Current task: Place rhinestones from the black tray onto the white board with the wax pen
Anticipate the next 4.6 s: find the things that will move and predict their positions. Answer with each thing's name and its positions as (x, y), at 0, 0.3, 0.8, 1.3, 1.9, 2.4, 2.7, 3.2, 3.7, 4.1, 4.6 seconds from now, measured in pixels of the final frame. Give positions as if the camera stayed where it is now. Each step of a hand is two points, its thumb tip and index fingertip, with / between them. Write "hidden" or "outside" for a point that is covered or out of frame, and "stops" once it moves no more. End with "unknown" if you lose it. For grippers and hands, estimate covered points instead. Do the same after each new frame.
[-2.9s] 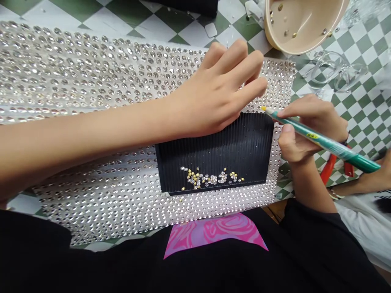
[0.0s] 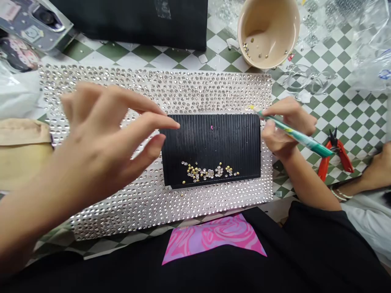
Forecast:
green wax pen with yellow tip: (291, 132) (293, 128) (278, 101) (270, 104) (270, 104) (273, 100) (271, 105) (276, 97) (273, 128) (269, 132) (271, 132)
small silver rhinestone: hidden hidden hidden hidden hidden hidden hidden hidden (249, 126) (250, 131) (243, 133)
left hand: (164, 143)/(176, 130) (163, 147)/(179, 138) (160, 130)/(172, 122) (156, 129)/(171, 117) (149, 131)/(169, 116) (168, 142)/(182, 115) (149, 128)/(171, 118) (154, 124)/(173, 117) (220, 129)/(224, 132) (240, 135)/(243, 137) (237, 129)/(243, 136)
right hand: (267, 119)/(262, 118) (271, 116)/(264, 113) (262, 101)/(256, 96) (254, 101)/(252, 101) (256, 100)/(256, 105) (260, 98)/(256, 102) (255, 97)/(259, 106) (258, 96)/(258, 100) (244, 124)/(239, 128) (241, 132)/(240, 131) (247, 130)/(240, 129)

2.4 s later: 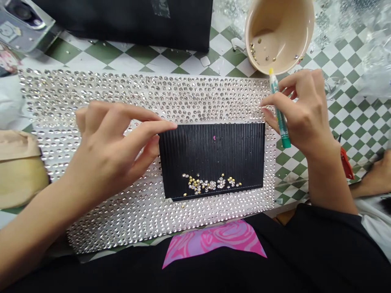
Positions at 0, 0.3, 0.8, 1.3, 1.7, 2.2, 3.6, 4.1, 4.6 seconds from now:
green wax pen with yellow tip: (279, 108) (277, 113) (284, 108) (282, 146) (277, 149) (280, 150) hidden hidden (285, 166)
small silver rhinestone: hidden hidden hidden (255, 142) (257, 146) (250, 150) hidden (249, 168) (251, 166)
left hand: (168, 152)/(184, 125) (148, 138)/(172, 128) (154, 136)/(174, 127) (226, 148)/(230, 149) (246, 152)/(250, 156) (244, 146)/(250, 155) (242, 167)/(247, 174) (234, 161)/(238, 178) (237, 173)/(249, 171)
right hand: (266, 105)/(261, 109) (260, 105)/(264, 113) (265, 105)/(264, 108) (250, 139)/(245, 142) (246, 146)/(245, 146) (254, 147)/(247, 144) unknown

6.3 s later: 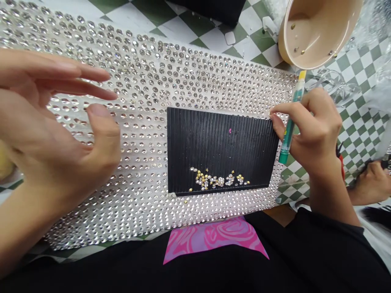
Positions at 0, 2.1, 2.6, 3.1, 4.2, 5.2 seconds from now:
green wax pen with yellow tip: (292, 118) (325, 136) (315, 148) (319, 155) (274, 194) (325, 125)
right hand: (276, 111)/(269, 116) (304, 117)/(305, 97) (287, 129)/(280, 127) (287, 130)/(281, 134) (236, 182)/(244, 197) (304, 110)/(302, 125)

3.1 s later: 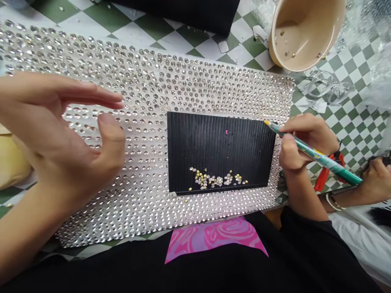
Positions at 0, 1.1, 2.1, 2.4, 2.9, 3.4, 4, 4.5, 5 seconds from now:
green wax pen with yellow tip: (312, 152) (270, 190) (316, 123) (314, 123) (322, 120) (311, 136) (276, 205) (310, 127) (312, 126)
left hand: (109, 121)/(126, 94) (163, 157)/(177, 133) (160, 155)/(179, 134) (158, 156)/(178, 133) (158, 155)/(176, 133) (159, 154)/(179, 133) (160, 158)/(175, 135) stops
right hand: (280, 129)/(275, 133) (234, 181)/(241, 195) (294, 109)/(295, 124) (285, 111)/(292, 123) (298, 109)/(300, 115) (282, 130)/(278, 124) (236, 189)/(226, 197) (289, 119)/(286, 111) (296, 121)/(284, 113)

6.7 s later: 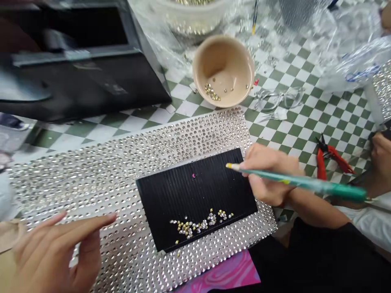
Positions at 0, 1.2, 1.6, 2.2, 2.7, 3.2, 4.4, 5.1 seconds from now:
green wax pen with yellow tip: (293, 181) (232, 197) stops
small clear plastic glue cone: (275, 114) (281, 127) (275, 117) (297, 128) (257, 168) (263, 170) (255, 139) (269, 160)
right hand: (247, 171)/(239, 174) (278, 122)/(269, 118) (266, 119)/(269, 116) (288, 125)/(289, 122) (245, 215)/(247, 174) (247, 218)/(252, 184) (254, 134)/(246, 142) (254, 138)/(265, 137)

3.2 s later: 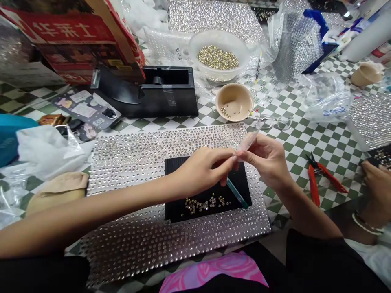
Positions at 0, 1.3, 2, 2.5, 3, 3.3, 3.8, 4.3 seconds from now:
small clear plastic glue cone: (247, 143) (242, 135) (248, 147) (188, 225) hidden hidden hidden hidden
right hand: (234, 159)/(242, 157) (251, 139)/(244, 143) (247, 137)/(256, 138) (221, 189)/(214, 176) (212, 254)/(196, 236) (206, 240)/(200, 251) (206, 222)/(193, 238) (207, 215)/(199, 229)

